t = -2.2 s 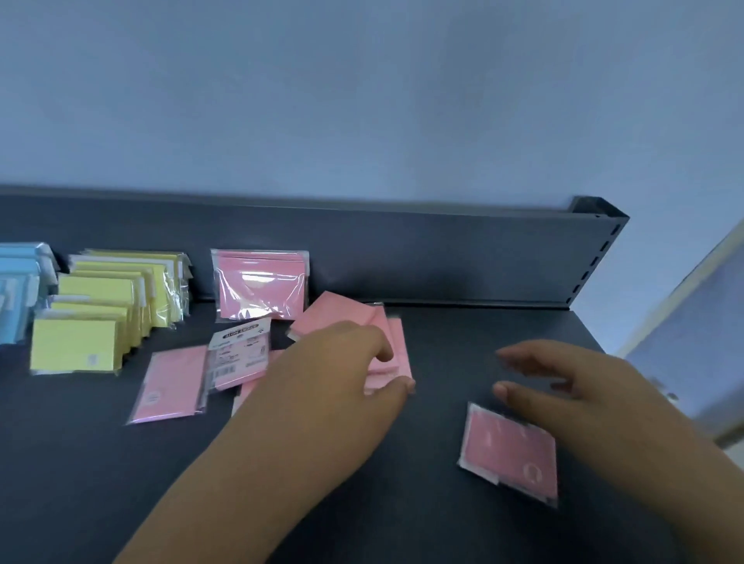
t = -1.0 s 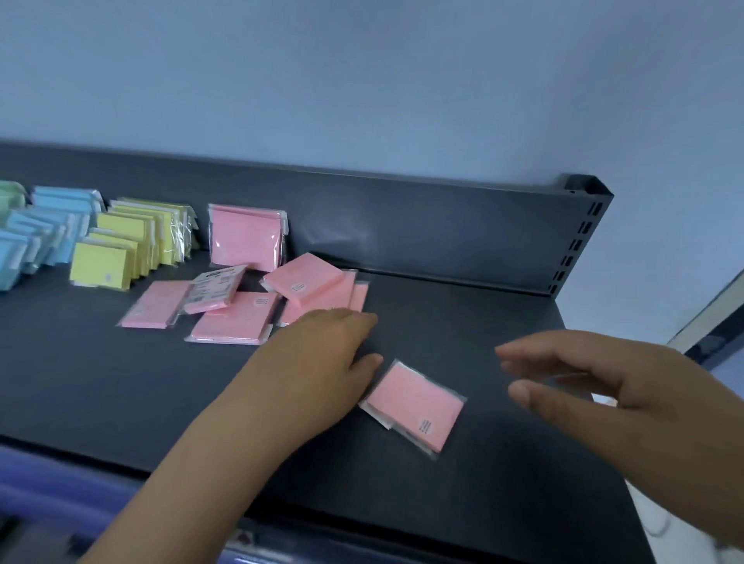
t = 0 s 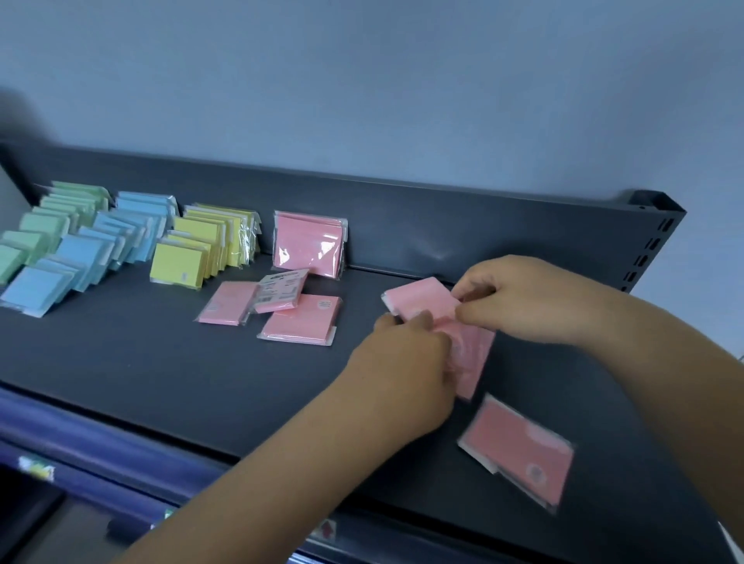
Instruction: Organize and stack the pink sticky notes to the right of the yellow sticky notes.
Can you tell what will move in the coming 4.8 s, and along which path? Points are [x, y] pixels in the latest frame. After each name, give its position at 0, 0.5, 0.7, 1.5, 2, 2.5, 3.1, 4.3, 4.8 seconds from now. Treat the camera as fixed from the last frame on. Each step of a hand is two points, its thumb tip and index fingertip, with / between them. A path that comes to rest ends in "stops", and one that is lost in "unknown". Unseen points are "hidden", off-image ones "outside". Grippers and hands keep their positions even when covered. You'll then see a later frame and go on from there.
small pink sticky note pack: [229, 302] [229, 302] [238, 300] [363, 317] [358, 317] [380, 326] stops
pink sticky note pack with barcode label: [280, 291] [280, 291] [288, 288] [416, 329] [423, 329] [458, 328] [443, 334] stops
square pink sticky note pack: [302, 320] [302, 320] [316, 321] [420, 372] [423, 367] [448, 368] [403, 354] stops
square pink sticky note pack: [423, 302] [428, 305] [420, 304] [443, 298] stops
wide pink sticky note pack: [460, 345] [447, 347] [448, 346] [490, 330] [489, 331] [529, 326] [343, 217] [272, 279] [287, 248]
wide pink sticky note pack: [474, 366] [460, 374] [459, 374] [509, 358] stops
left hand: [443, 362]/[423, 369] [313, 275]/[284, 287] [323, 326]/[286, 304] [432, 393]/[404, 317] [449, 378]/[418, 330] [487, 380]/[458, 339] [300, 236]/[309, 234] [228, 242]/[242, 225] [239, 224]/[228, 223]
right hand: [455, 313]/[452, 307] [432, 341]/[461, 341] [431, 345]/[460, 344] [481, 370]/[471, 306] [466, 369]/[471, 298] [543, 286]/[520, 264] [370, 221]/[382, 205] [279, 232]/[287, 207] [289, 216]/[296, 215]

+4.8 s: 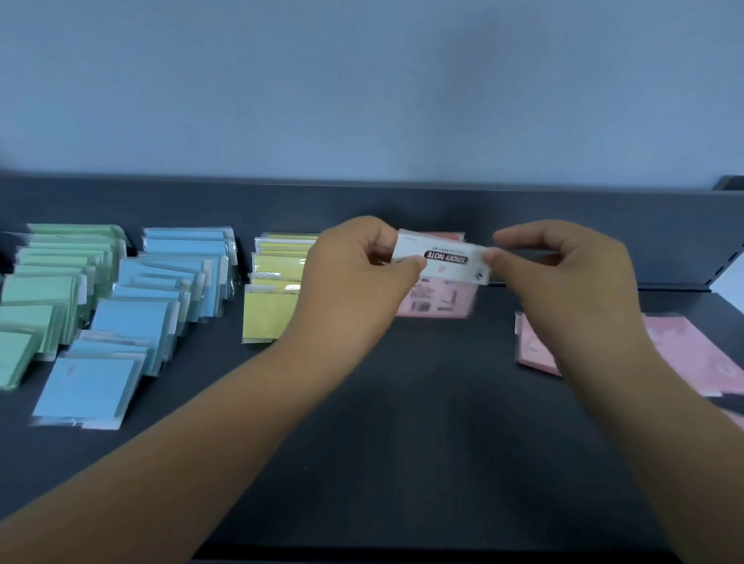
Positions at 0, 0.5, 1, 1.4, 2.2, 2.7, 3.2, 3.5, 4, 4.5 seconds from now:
wide pink sticky note pack: [438, 277] [451, 273] [427, 277] [427, 281] [419, 332] [421, 286] [426, 279] [423, 274] [436, 300] [436, 300]
left hand: [418, 260]/[412, 261] [434, 262]/[438, 227] [405, 264]/[411, 229] [407, 269]/[400, 233] [415, 292]/[391, 281] [417, 277]/[404, 238] [421, 283]/[397, 244] [408, 267]/[404, 234] [469, 281]/[401, 266] [695, 313]/[592, 263]
right hand: [489, 244]/[493, 241] [489, 252]/[478, 256] [464, 269]/[460, 271] [474, 274]/[466, 281] [459, 312]/[473, 316] [459, 290]/[452, 287] [471, 282]/[456, 266] [475, 270]/[457, 256] [474, 276]/[485, 230] [716, 315]/[700, 250]

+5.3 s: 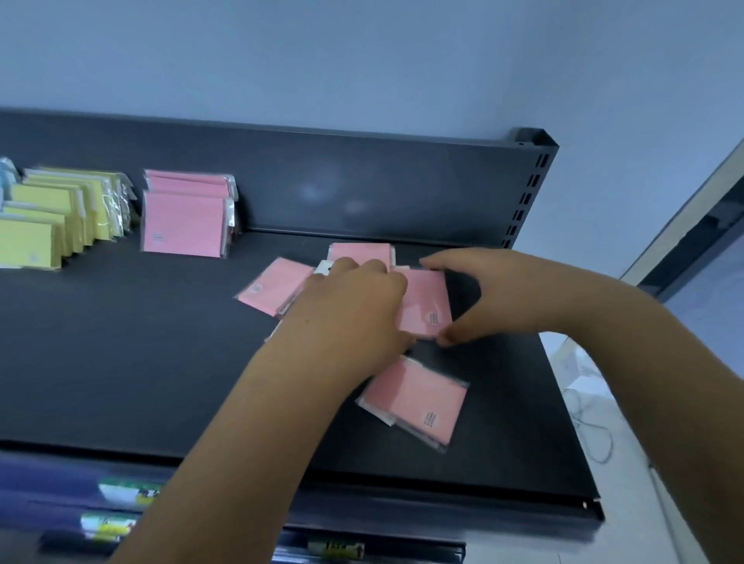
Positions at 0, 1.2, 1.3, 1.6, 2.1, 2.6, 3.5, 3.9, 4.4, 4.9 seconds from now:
wide pink sticky note pack: [186, 224] [186, 224] [186, 224] [186, 224] [166, 241] [144, 258] [131, 206] [117, 205] [118, 239] [114, 243]
wide pink sticky note pack: [421, 302] [418, 249] [406, 247] [358, 249] [148, 261] [97, 318] stops
left hand: [416, 333]/[399, 296] [377, 239]/[384, 227] [365, 229]/[364, 215] [318, 226]/[310, 209] [120, 225]/[118, 228] [79, 249]/[92, 244] [60, 147]/[107, 185] [75, 155]/[96, 174] [95, 205]/[91, 217] [96, 207]/[106, 202]
right hand: [437, 347]/[416, 265] [448, 224]/[466, 238] [438, 223]/[457, 242] [406, 237]/[409, 234] [207, 252]/[205, 256] [168, 262]/[176, 268] [117, 216]/[140, 188] [131, 216]/[117, 193] [147, 233]/[174, 236] [148, 229]/[184, 222]

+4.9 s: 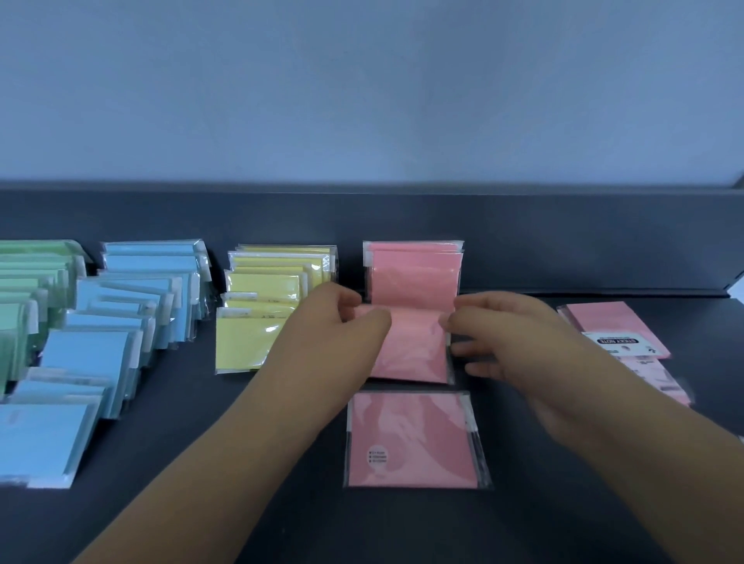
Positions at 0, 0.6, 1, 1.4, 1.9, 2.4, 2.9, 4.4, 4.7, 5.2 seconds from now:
wide pink sticky note pack: [405, 343] [412, 287] [411, 290] [416, 258] stops
wide pink sticky note pack: [415, 440] [415, 440] [415, 440] [415, 440] [417, 346] [416, 301] [414, 300] [404, 285] stops
left hand: [382, 303]/[372, 292] [396, 288]/[386, 257] [392, 300]/[387, 280] [382, 351]/[346, 350] [375, 326]/[377, 300] [384, 287]/[393, 257] [373, 281]/[382, 257] [681, 386]/[637, 350] [727, 426]/[662, 371] [700, 388]/[634, 366]
right hand: [436, 322]/[442, 304] [440, 299]/[454, 258] [452, 298]/[460, 275] [469, 340]/[471, 358] [467, 333]/[465, 307] [449, 289]/[457, 255] [458, 299]/[462, 259] outside/[735, 369] outside outside

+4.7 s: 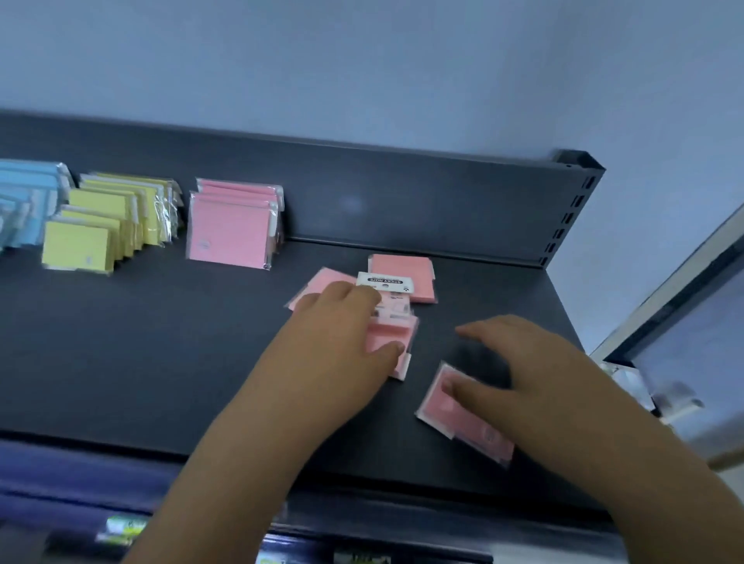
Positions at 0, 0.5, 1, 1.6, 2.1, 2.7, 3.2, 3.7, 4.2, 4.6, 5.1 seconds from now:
square pink sticky note pack: [403, 276] [403, 276] [428, 277] [547, 252] [338, 243] [193, 223] [210, 229] [231, 232] [229, 234] [218, 231] [223, 223]
left hand: [397, 337]/[381, 297] [415, 316]/[375, 296] [443, 285]/[393, 244] [570, 291]/[543, 196] [315, 246]/[316, 188] [146, 206]/[141, 196] [177, 207]/[158, 197] [194, 219]/[199, 207] [191, 223]/[194, 208] [181, 219]/[167, 207] [164, 223]/[184, 208]
right hand: [443, 376]/[447, 319] [451, 397]/[447, 339] [522, 375]/[510, 322] [574, 277]/[551, 254] [368, 250]/[351, 240] [229, 210]/[232, 198] [238, 224]/[242, 218] [247, 225]/[258, 205] [250, 228]/[243, 231] [243, 218]/[242, 229] [379, 276]/[373, 269]

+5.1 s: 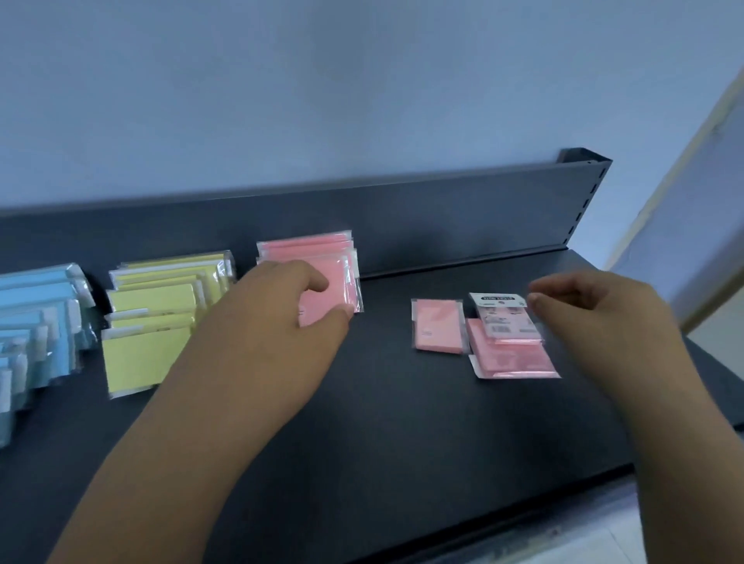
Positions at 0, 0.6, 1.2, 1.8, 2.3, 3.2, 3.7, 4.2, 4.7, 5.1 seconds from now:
pink sticky note pack with barcode label: [506, 317] [506, 317] [546, 313] [541, 309] stops
square pink sticky note pack: [513, 355] [513, 355] [566, 344] [524, 315] [394, 297] [313, 297] stops
left hand: [348, 301]/[336, 279] [541, 334]/[499, 322] [584, 351]/[566, 311] [559, 350]/[530, 283] [420, 330]/[396, 250] [321, 320]/[306, 281] [314, 311]/[305, 292] [321, 311]/[283, 273] [493, 321]/[450, 284] [648, 354]/[606, 318]
right hand: [537, 293]/[529, 289] [593, 356]/[578, 315] [644, 356]/[563, 322] [582, 306]/[565, 318] [422, 303]/[425, 279] [318, 306]/[325, 300] [329, 284]/[342, 276] [342, 281]/[361, 285] [589, 335]/[602, 308] [649, 374]/[639, 338]

